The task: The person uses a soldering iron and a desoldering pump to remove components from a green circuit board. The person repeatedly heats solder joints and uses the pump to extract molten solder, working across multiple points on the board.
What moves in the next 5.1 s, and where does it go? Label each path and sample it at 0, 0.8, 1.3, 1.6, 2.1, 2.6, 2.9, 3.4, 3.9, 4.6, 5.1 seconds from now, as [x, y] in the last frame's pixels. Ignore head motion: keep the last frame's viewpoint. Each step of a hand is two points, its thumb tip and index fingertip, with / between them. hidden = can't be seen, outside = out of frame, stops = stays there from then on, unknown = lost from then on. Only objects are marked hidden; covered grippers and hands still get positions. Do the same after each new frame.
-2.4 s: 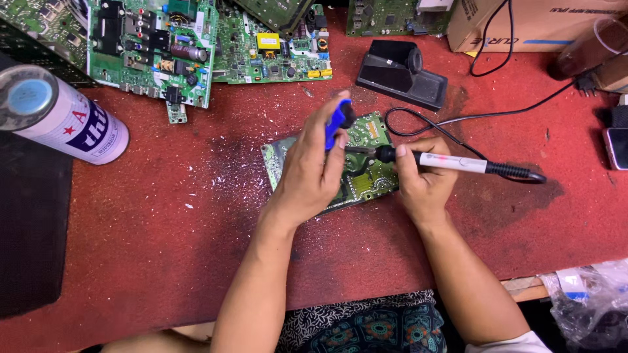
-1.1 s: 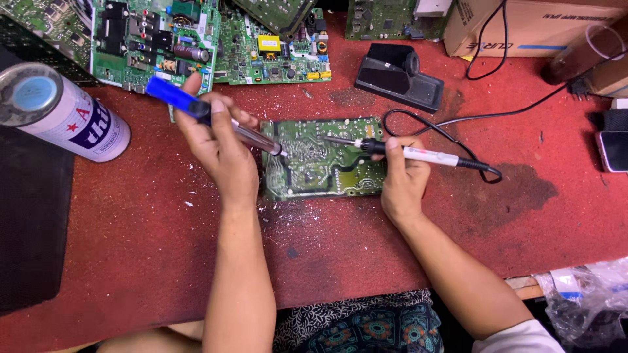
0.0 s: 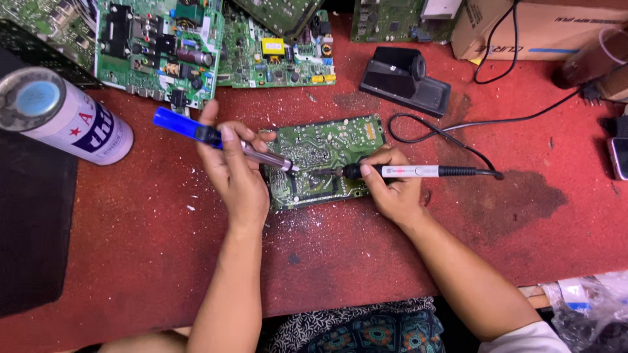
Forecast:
blue and silver desoldering pump: [228, 143] [234, 143] [234, 143] [236, 143] [236, 144] [236, 144] [239, 145] [242, 146] [245, 146] [249, 145] [282, 151]
white and black soldering iron: [391, 171] [390, 175] [388, 181] [388, 183] [388, 184] [387, 185] [386, 185] [386, 184] [390, 174] [391, 167] [408, 158]
left hand: [225, 131]/[212, 105] [235, 133]/[221, 105] [240, 134]/[225, 106] [242, 135]/[226, 107] [243, 136]/[227, 107] [245, 135]/[228, 107] [248, 138]/[231, 108] [252, 138]/[235, 109] [256, 139]/[239, 111] [259, 139]/[244, 110] [301, 153]/[293, 121]
right hand: [363, 165]/[365, 164] [362, 168]/[365, 168] [358, 171]/[362, 174] [357, 173]/[361, 177] [358, 173]/[361, 178] [357, 173]/[361, 178] [357, 175]/[360, 177] [357, 174]/[361, 177] [363, 167]/[366, 172] [364, 158]/[366, 163] [385, 147]/[385, 153]

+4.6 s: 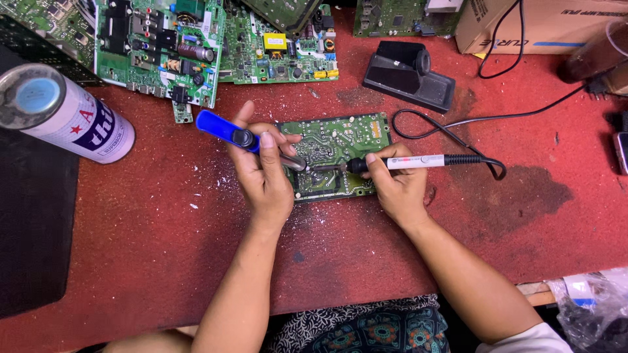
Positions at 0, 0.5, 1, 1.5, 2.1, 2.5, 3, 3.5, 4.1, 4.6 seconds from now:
blue and silver desoldering pump: [252, 142] [286, 148] [196, 158] [206, 150] [236, 146] [242, 147] [249, 148] [256, 149] [287, 151] [235, 164]
white and black soldering iron: [395, 164] [413, 155] [403, 162] [398, 165] [395, 169] [392, 180] [392, 183] [393, 182] [415, 173] [399, 176]
left hand: [263, 136]/[248, 107] [305, 149]/[298, 117] [181, 151]/[228, 146] [189, 150]/[199, 115] [220, 146]/[230, 113] [231, 149]/[239, 115] [241, 150]/[248, 117] [248, 151]/[257, 116] [304, 152]/[291, 119] [243, 190]/[260, 153]
right hand: [368, 155]/[370, 159] [390, 143]/[390, 149] [374, 154]/[377, 156] [371, 156]/[375, 159] [368, 161]/[371, 164] [362, 170]/[366, 169] [360, 172]/[365, 171] [362, 171]/[366, 172] [387, 161]/[390, 164] [371, 167]/[374, 168]

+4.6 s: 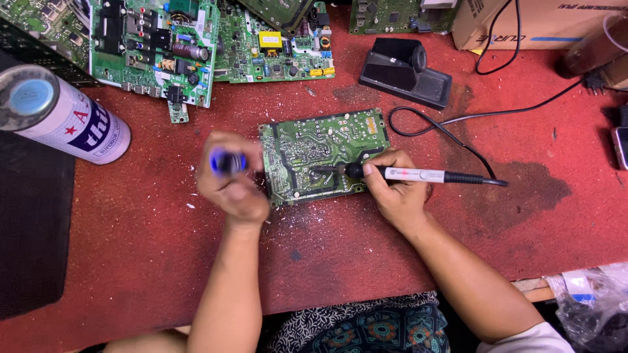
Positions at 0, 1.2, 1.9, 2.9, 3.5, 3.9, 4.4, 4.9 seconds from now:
blue and silver desoldering pump: [230, 163] [228, 146] [238, 145] [245, 144] [248, 144] [334, 154] [163, 162] [173, 149]
white and black soldering iron: [395, 174] [389, 172] [380, 186] [384, 186] [387, 184] [423, 157] [396, 169] [393, 171]
left hand: [237, 189]/[255, 152] [212, 147]/[217, 116] [230, 149]/[231, 117] [241, 151]/[241, 117] [244, 150]/[244, 117] [339, 158]/[334, 124] [112, 175]/[188, 160] [148, 138]/[144, 116]
right hand: [367, 164]/[371, 166] [359, 166]/[363, 165] [345, 175]/[350, 173] [349, 176]/[353, 173] [352, 175]/[356, 172] [393, 146]/[392, 146] [369, 163]/[371, 161] [363, 164]/[366, 162]

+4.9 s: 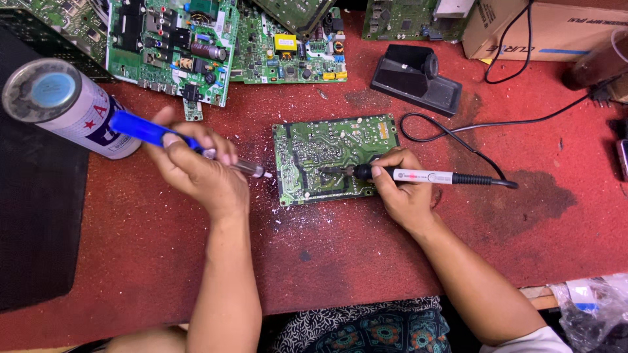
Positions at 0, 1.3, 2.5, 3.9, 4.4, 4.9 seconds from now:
blue and silver desoldering pump: [191, 146] [265, 141] [201, 146] [256, 139] [257, 139] [262, 139]
white and black soldering iron: [404, 175] [398, 195] [423, 188] [408, 184] stops
left hand: [168, 134]/[165, 112] [257, 146]/[258, 112] [189, 131]/[171, 102] [252, 139]/[244, 106] [255, 140]/[246, 108] [263, 139]/[252, 108]
right hand: [375, 167]/[378, 165] [365, 181]/[368, 179] [391, 173]/[394, 173] [377, 172]/[380, 169] stops

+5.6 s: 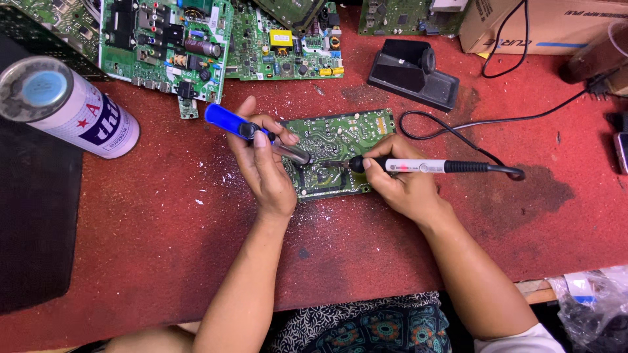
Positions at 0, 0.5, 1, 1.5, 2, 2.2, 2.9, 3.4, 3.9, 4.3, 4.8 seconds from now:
white and black soldering iron: [399, 166] [395, 154] [394, 160] [395, 160] [395, 159] [392, 154] [387, 157] [389, 168] [384, 145] [383, 143] [387, 149]
right hand: [367, 160]/[368, 157] [363, 156]/[366, 154] [360, 158]/[365, 156] [361, 159]/[366, 156] [357, 160]/[362, 153] [355, 157]/[357, 150] [352, 159]/[353, 151] [353, 176]/[353, 160] [350, 162]/[368, 130] [352, 158]/[365, 138] [352, 163]/[361, 143]

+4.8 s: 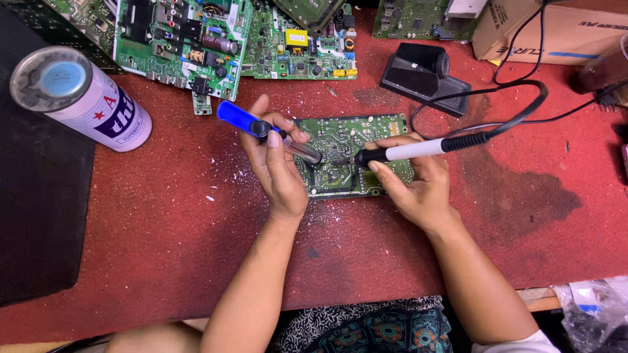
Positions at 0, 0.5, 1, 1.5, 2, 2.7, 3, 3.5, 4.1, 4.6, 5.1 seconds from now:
blue and silver desoldering pump: [271, 133] [267, 133] [267, 133] [266, 132] [270, 135] [272, 134] [272, 135] [274, 135] [320, 135] [197, 146] [203, 138]
white and black soldering iron: [402, 152] [417, 145] [420, 153] [419, 154] [421, 149] [420, 142] [419, 140] [419, 140] [441, 134] [424, 141] [422, 142]
left hand: [273, 136]/[261, 103] [268, 135]/[257, 102] [268, 136]/[256, 102] [268, 135]/[256, 102] [271, 136]/[259, 104] [273, 136]/[263, 104] [272, 135]/[262, 104] [274, 135]/[263, 104] [336, 141]/[314, 101] [169, 145]/[229, 150] [184, 124]/[166, 98]
right hand: [367, 164]/[377, 145] [387, 155]/[398, 141] [391, 156]/[410, 152] [391, 157]/[409, 155] [396, 152]/[410, 152] [393, 142]/[403, 143] [394, 140]/[402, 143] [395, 138]/[402, 142] [421, 127]/[426, 134] [395, 141]/[403, 142] [393, 142]/[402, 144]

